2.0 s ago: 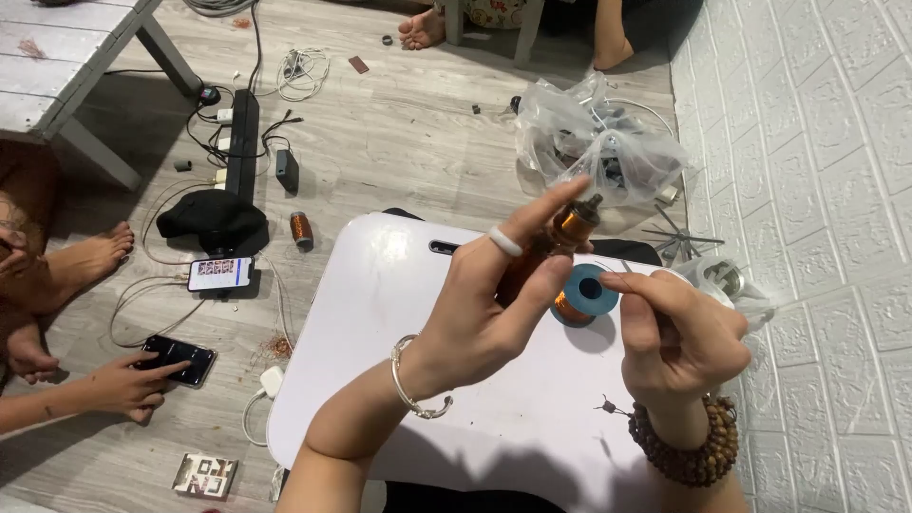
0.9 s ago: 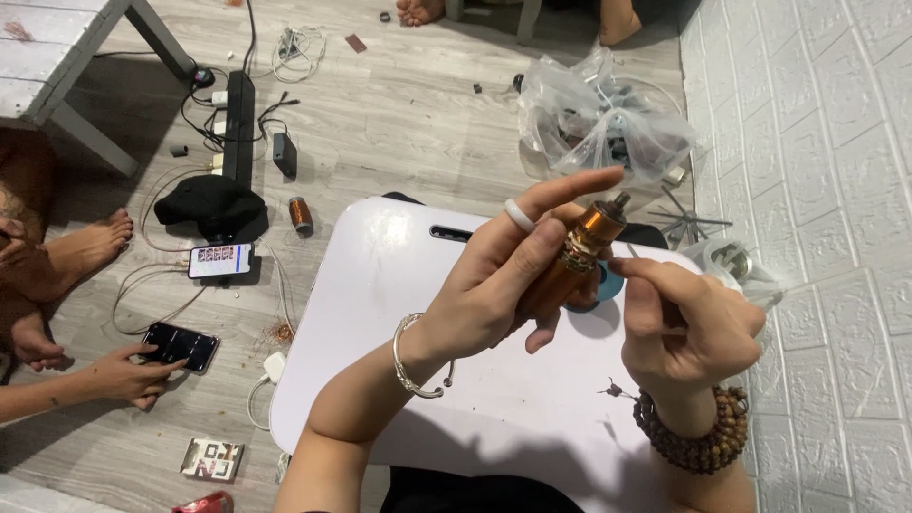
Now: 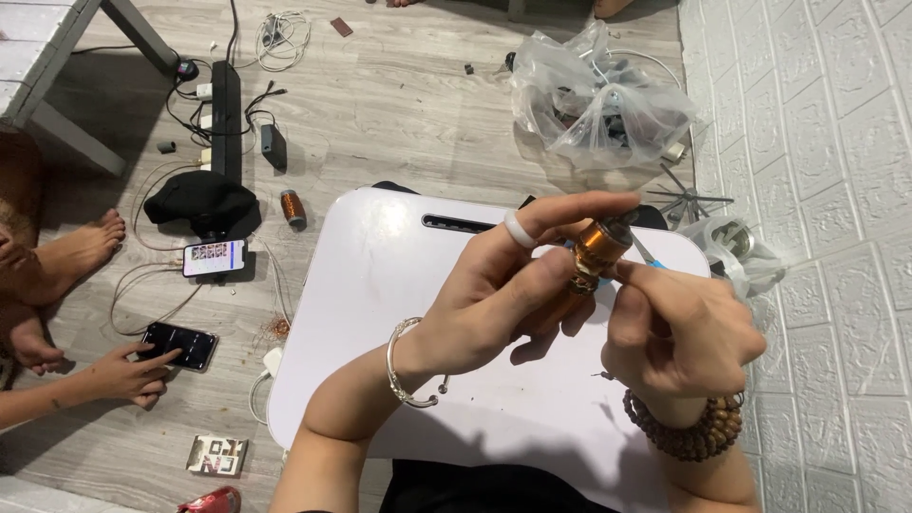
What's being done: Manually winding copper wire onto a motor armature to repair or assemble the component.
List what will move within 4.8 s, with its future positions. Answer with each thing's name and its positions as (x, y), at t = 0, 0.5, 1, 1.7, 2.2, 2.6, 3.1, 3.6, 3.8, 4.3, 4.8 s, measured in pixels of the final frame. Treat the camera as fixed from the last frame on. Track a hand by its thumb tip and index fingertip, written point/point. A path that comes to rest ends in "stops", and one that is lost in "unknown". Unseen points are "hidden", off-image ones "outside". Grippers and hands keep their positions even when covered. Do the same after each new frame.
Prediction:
copper-wound motor armature: (586, 268) (578, 266) (586, 277) (597, 285) (600, 287) (595, 287) (584, 259) (593, 257) (593, 256) (604, 262) (606, 262)
thin copper wire strand: (613, 271) (606, 282) (609, 292) hidden hidden hidden (609, 285) hidden hidden hidden hidden
left hand: (568, 253)/(629, 199) (585, 281)/(621, 205) (593, 297)/(626, 221) (598, 301)/(638, 229) (598, 304)/(648, 238) (586, 302)/(635, 230) (563, 286)/(605, 196) (577, 282)/(606, 202) (576, 281)/(608, 203) (584, 284)/(621, 213) (583, 282)/(623, 208)
right hand: (641, 280)/(629, 268) (646, 286)/(622, 279) (631, 304)/(625, 310) (643, 326)/(632, 308) (638, 328)/(627, 314) (640, 328)/(640, 297) (625, 300)/(626, 284) (634, 284)/(635, 267) (623, 283)/(627, 264) (620, 299)/(628, 274) (623, 296)/(627, 274)

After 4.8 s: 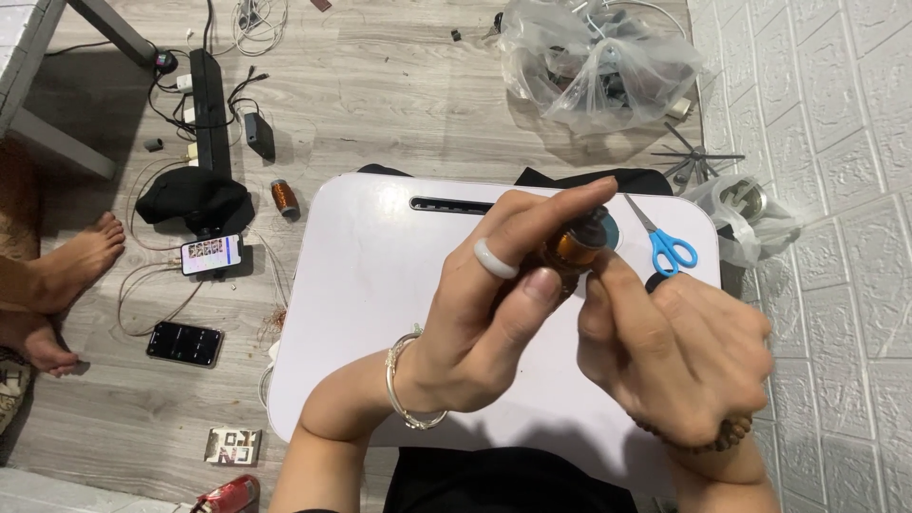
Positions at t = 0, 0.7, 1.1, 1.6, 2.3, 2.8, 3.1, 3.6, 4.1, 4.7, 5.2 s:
copper-wound motor armature: (574, 251) (512, 281) (522, 235) (463, 253) (507, 307) (520, 314) (529, 315) (538, 312) (541, 313) (540, 307) (532, 289)
thin copper wire strand: hidden (581, 270) (590, 265) (593, 255) (572, 301) (582, 324) (583, 334) (580, 332) (574, 325) (567, 315) (564, 299)
left hand: (547, 276)/(593, 186) (573, 284)/(585, 237) (571, 264)/(580, 252) (497, 217)/(510, 220) (505, 274)/(610, 228) (526, 272)/(640, 259) (534, 281)/(645, 269) (547, 283)/(637, 246) (544, 288)/(631, 237) (537, 289)/(613, 230) (516, 294)/(584, 214)
right hand: (601, 283)/(606, 258) (615, 276)/(601, 260) (594, 273)/(589, 269) (620, 257)/(624, 245) (594, 298)/(595, 294) (617, 319)/(581, 329) (608, 330)/(597, 345) (599, 333)/(595, 340) (584, 323)/(585, 336) (562, 323)/(572, 307) (574, 312)/(570, 296)

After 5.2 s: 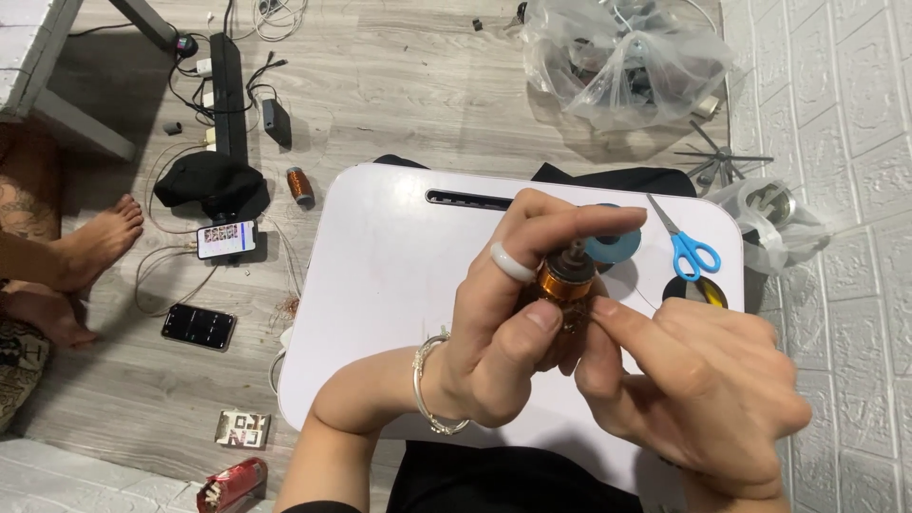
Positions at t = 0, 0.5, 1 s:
right hand: (602, 318)/(599, 302) (603, 324)/(605, 303) (590, 327)/(605, 326)

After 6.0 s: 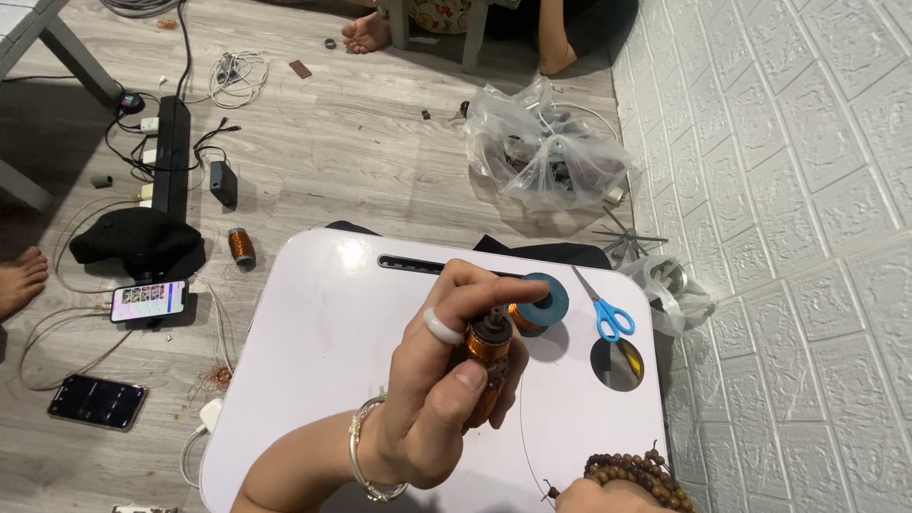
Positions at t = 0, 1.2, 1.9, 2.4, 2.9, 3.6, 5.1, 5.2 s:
copper-wound motor armature: (487, 359) (481, 352) (515, 347) (525, 345) (530, 340) (531, 341) (541, 337) (538, 338)
left hand: (473, 361)/(534, 289) (469, 356)/(526, 284) (500, 358)/(549, 283) (508, 359)/(553, 278) (516, 353)/(550, 271) (511, 359)/(548, 258) (527, 345)/(562, 294) (521, 345)/(563, 299)

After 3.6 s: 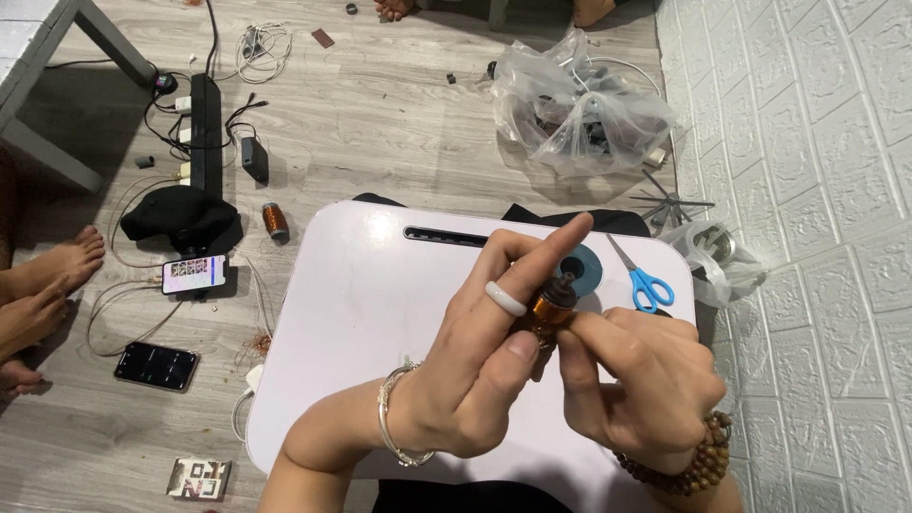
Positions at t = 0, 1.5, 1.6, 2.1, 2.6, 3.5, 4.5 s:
left hand: (528, 332)/(571, 224) (547, 317)/(586, 263) (540, 318)/(587, 269) (538, 309)/(587, 263) (544, 322)/(585, 265) (538, 332)/(581, 286) (519, 308)/(571, 242)
right hand: (572, 330)/(572, 321) (578, 324)/(589, 319) (584, 331)/(592, 315) (585, 314)/(593, 310) (585, 329)/(597, 321) (580, 336)/(594, 322) (595, 321)/(594, 312)

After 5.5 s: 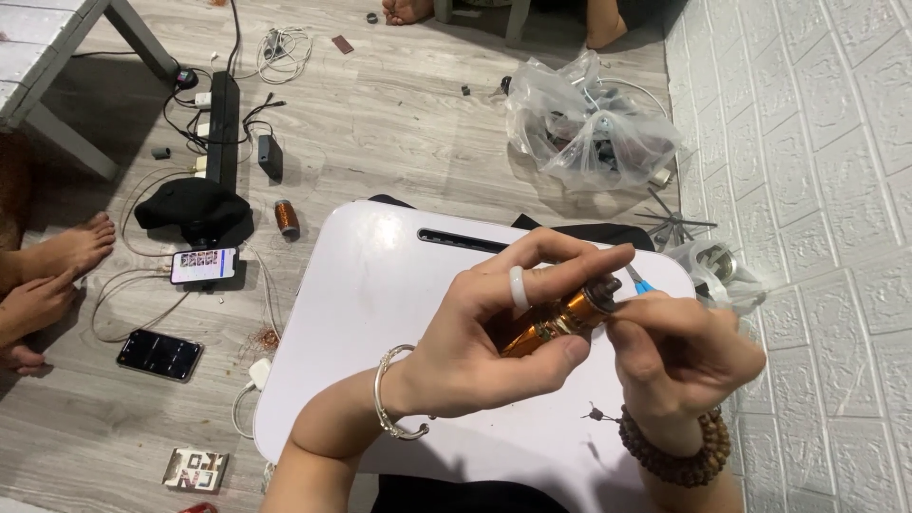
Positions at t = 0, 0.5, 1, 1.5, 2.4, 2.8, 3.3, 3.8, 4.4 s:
copper-wound motor armature: (561, 319) (564, 324) (581, 318) (571, 316) (574, 310) (576, 312) (570, 306) (572, 295) (571, 296)
thin copper wire strand: (607, 319) (605, 332) (605, 338) (599, 333) (606, 320) (607, 315) (606, 314) (592, 310) (602, 296)
left hand: (582, 335)/(618, 256) (587, 336)/(625, 264) (580, 330)/(630, 265) (584, 327)/(578, 310) (556, 307)/(540, 310) (556, 303)/(538, 306) (553, 280)/(542, 286) (551, 266)/(538, 279) (551, 268)/(537, 274)
right hand: (622, 319)/(621, 312) (623, 347)/(631, 336) (609, 347)/(623, 348) (604, 338)/(619, 341) (607, 318)/(618, 318) (605, 314)/(618, 308) (616, 316)/(624, 307) (604, 314)/(609, 302) (609, 298)/(618, 286)

